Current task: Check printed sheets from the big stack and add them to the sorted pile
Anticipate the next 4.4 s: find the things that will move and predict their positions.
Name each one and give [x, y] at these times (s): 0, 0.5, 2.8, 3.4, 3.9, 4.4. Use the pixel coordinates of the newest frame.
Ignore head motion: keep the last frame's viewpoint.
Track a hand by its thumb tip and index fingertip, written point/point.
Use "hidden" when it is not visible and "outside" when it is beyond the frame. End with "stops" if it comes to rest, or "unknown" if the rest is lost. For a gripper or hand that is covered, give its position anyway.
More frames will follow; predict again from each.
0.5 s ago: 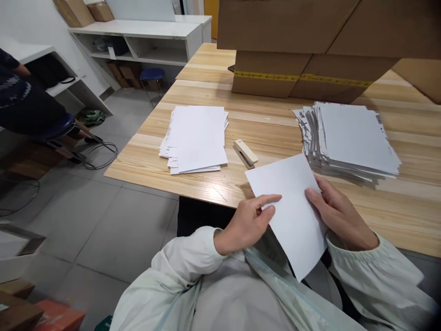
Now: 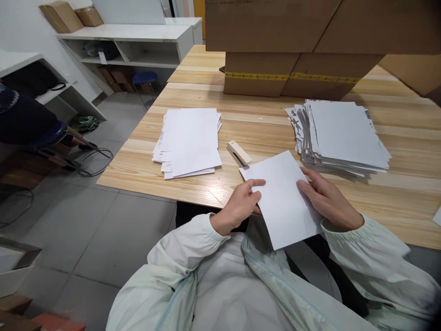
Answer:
white printed paper sheets: [283, 198] [283, 197] [345, 133] stops
white printed paper sheets: [194, 141] [194, 141] [194, 137] [184, 138] [166, 134] [161, 136]
left hand: [262, 197]/[266, 183] [257, 190]/[261, 177] [208, 169]/[204, 157] [174, 155]/[164, 140] [159, 155]/[127, 143] [156, 157]/[129, 145]

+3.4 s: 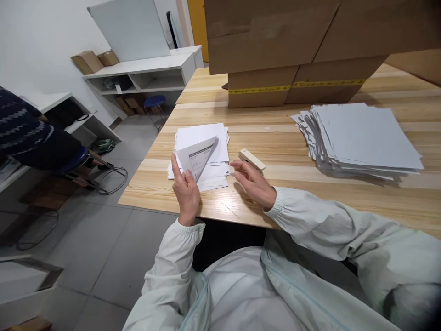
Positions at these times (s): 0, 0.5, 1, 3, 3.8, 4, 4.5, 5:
white printed paper sheets: [196, 154] [181, 153] [176, 155] [253, 198] [268, 163] [262, 172] [267, 167] [285, 159]
left hand: [189, 171]/[179, 158] [176, 173]/[148, 164] [173, 176]/[149, 166] [216, 193]/[227, 188] [240, 176]/[236, 177] [240, 179]/[237, 176] [247, 176]/[237, 166] [251, 175]/[242, 161]
right hand: [234, 173]/[229, 166] [224, 157]/[221, 152] unknown

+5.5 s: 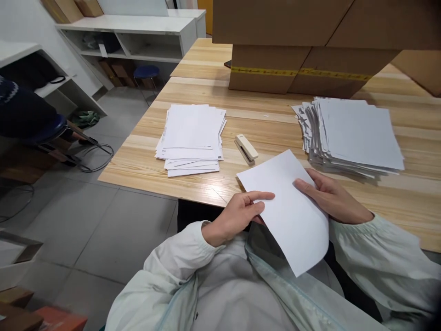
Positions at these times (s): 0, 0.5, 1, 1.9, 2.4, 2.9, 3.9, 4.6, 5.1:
white printed paper sheets: [288, 208] [286, 192] [288, 201] [268, 183] [412, 107] [356, 128] stops
white printed paper sheets: [191, 127] [191, 127] [191, 127] [191, 127] [191, 127] [191, 127] [183, 120] [186, 120] [184, 117]
left hand: [267, 205]/[277, 197] [265, 184]/[274, 175] [263, 182]/[271, 174] [246, 206]/[262, 192] [235, 182]/[238, 165] [203, 149]/[198, 137] [193, 139]/[195, 129] [189, 138]/[193, 131] [189, 135]/[194, 135]
right hand: [292, 181]/[290, 178] [310, 177]/[308, 163] [231, 129]/[227, 130] [302, 158]/[303, 184] outside/[432, 115] [344, 130]/[341, 116] [205, 121]/[203, 122] [208, 125]/[207, 126] [208, 117]/[207, 117]

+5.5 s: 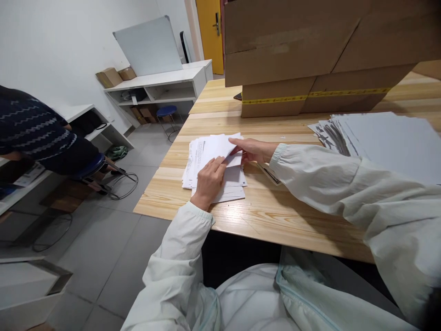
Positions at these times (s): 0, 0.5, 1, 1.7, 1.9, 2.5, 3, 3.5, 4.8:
white printed paper sheets: [222, 152] [289, 221] [316, 243] [304, 232] [302, 232] [247, 235] [168, 281] outside hidden
single white paper sheet: hidden hidden hidden hidden hidden [297, 211] [229, 142] [225, 160] [225, 160]
left hand: [223, 168]/[229, 166] [212, 198]/[230, 182] [261, 216]/[254, 202] [260, 222]/[254, 205] [264, 231]/[253, 203] [213, 210]/[215, 219] [166, 223]/[168, 225] [196, 227]/[195, 222] [305, 319]/[285, 294]
right hand: [226, 143]/[230, 149] [293, 200]/[289, 205] [305, 216]/[299, 224] [302, 215]/[305, 228] [302, 215]/[305, 228] [321, 210]/[324, 223] [246, 142]/[252, 149] [278, 189]/[259, 211] outside/[344, 286]

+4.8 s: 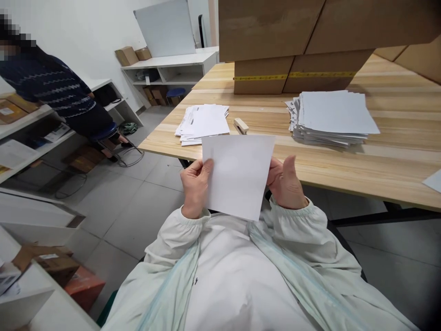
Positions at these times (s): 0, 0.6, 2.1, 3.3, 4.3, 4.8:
white printed paper sheets: [236, 175] [240, 190] [273, 172] [273, 160] [247, 152] [328, 86]
left hand: [215, 160]/[215, 163] [217, 156]/[219, 137] [254, 175]/[256, 162] [253, 155]/[258, 147] [232, 153]/[243, 142] [233, 134]/[242, 124]
right hand: [284, 154]/[248, 163] [252, 184]/[246, 181] [272, 154]/[274, 151] [228, 103]/[228, 110] [254, 88]/[253, 99] [292, 90]/[280, 103]

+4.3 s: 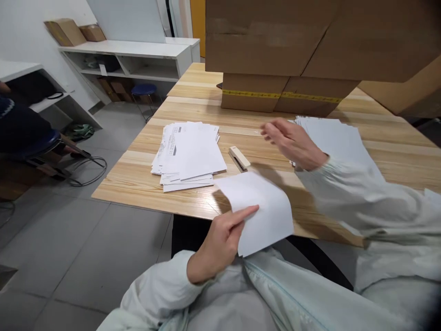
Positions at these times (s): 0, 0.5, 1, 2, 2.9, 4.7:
white printed paper sheets: [258, 210] [366, 149] [330, 145] stops
single white paper sheet: [200, 152] [200, 152] [201, 150] [161, 125] [183, 137] [204, 185]
left hand: [244, 223]/[258, 206] [247, 203]/[260, 192] [207, 176]/[201, 165] [149, 156]/[144, 132] [183, 160]/[191, 154] [203, 219]/[209, 219]
right hand: [263, 128]/[257, 135] [338, 162]/[304, 159] [274, 175]/[258, 168] [215, 167]/[209, 168] [213, 170]/[206, 153] [217, 176]/[217, 189]

